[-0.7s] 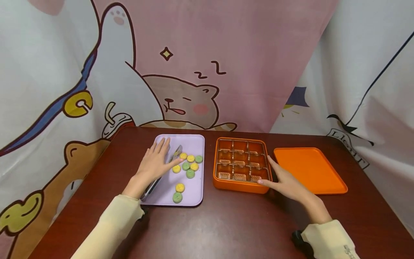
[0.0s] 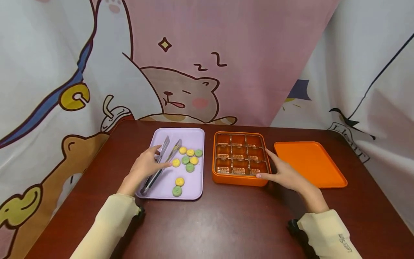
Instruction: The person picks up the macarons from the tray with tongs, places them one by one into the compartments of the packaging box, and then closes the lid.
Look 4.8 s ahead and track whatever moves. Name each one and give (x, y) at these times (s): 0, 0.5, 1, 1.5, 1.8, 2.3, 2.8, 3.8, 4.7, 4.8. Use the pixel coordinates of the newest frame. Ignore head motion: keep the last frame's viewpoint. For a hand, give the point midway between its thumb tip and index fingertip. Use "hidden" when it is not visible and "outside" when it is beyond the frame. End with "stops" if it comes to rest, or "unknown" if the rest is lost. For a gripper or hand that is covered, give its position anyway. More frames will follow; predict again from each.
metal tongs: (159, 165) (155, 156) (152, 166) (152, 177) (152, 177) (152, 172) (163, 162) (188, 160) (178, 159) (175, 160)
yellow macaron: (180, 181) (180, 181) (180, 181) (180, 181) (179, 176) (179, 170) (191, 157) (215, 159) (218, 172) (218, 172)
left hand: (170, 155) (161, 156) (156, 168) (159, 178) (161, 180) (161, 175) (173, 164) (197, 162) (185, 161) (183, 162)

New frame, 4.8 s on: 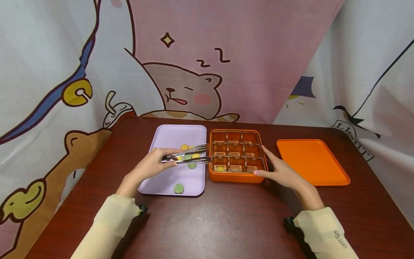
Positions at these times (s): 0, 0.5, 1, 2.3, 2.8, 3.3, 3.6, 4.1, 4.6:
metal tongs: (178, 157) (168, 160) (160, 165) (152, 181) (151, 186) (152, 182) (154, 175) (164, 162) (177, 155)
green macaron: (179, 189) (179, 189) (179, 189) (179, 189) (179, 189) (181, 181) (182, 173) (193, 158) (206, 151)
left hand: (185, 159) (175, 162) (166, 167) (158, 184) (158, 187) (159, 184) (161, 177) (172, 164) (185, 157)

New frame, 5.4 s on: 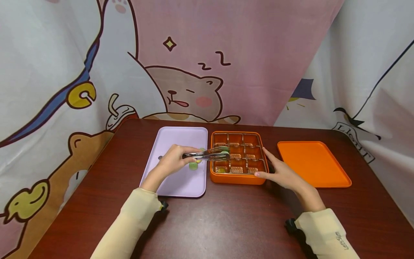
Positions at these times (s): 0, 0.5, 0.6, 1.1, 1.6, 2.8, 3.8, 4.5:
metal tongs: (196, 155) (203, 157) (204, 157) (206, 158) (206, 159) (185, 155) (166, 156) (157, 160)
green macaron: (224, 153) (231, 155) (232, 155) (234, 156) (235, 159) (239, 171) stops
left hand: (203, 157) (211, 158) (212, 159) (214, 160) (215, 161) (193, 157) (172, 159) (162, 162)

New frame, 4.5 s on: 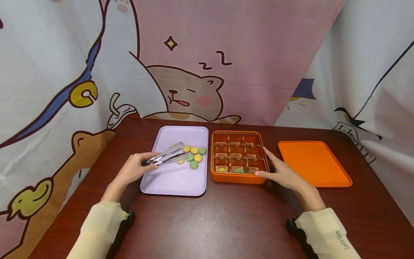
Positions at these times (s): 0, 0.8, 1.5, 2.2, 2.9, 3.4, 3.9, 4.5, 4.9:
metal tongs: (158, 159) (156, 161) (156, 163) (156, 162) (158, 157) (168, 152) (177, 147) (189, 146) (198, 147)
yellow macaron: (180, 160) (180, 160) (180, 156) (179, 154) (182, 147) (191, 143) (201, 138) (213, 137) (224, 138)
left hand: (163, 161) (162, 163) (163, 164) (163, 162) (166, 158) (175, 153) (185, 149) (197, 147) (206, 148)

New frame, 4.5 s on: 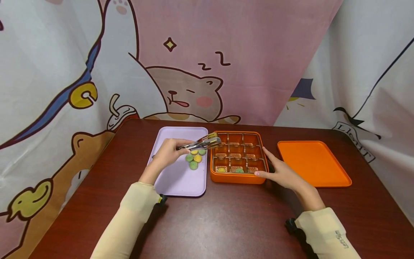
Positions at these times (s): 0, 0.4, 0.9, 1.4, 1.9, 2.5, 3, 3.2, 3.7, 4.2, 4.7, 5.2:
metal tongs: (189, 146) (198, 147) (210, 150) (221, 154) (226, 158) (227, 159) (227, 156) (225, 154) (209, 152) (188, 152) (176, 158) (171, 162)
yellow macaron: (213, 137) (223, 139) (235, 143) (247, 149) (253, 155) (254, 158) (253, 170) stops
left hand: (196, 147) (206, 148) (218, 151) (229, 155) (235, 159) (236, 161) (234, 157) (231, 155) (214, 153) (194, 154) (182, 159) (178, 163)

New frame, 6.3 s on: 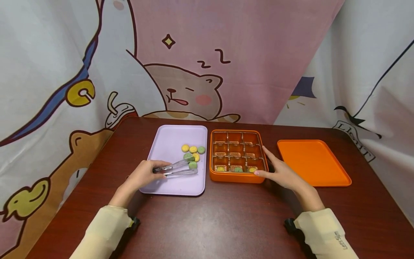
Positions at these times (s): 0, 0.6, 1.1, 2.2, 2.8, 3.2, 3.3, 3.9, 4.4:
metal tongs: (166, 170) (166, 169) (166, 165) (180, 155) (193, 150) (204, 149) (208, 148) (222, 149) (227, 148)
green macaron: (193, 165) (191, 164) (192, 159) (205, 146) (219, 140) (231, 139) (235, 138) (249, 142) (252, 155)
left hand: (173, 172) (173, 170) (173, 167) (186, 157) (200, 151) (213, 150) (216, 149) (229, 151) (233, 150)

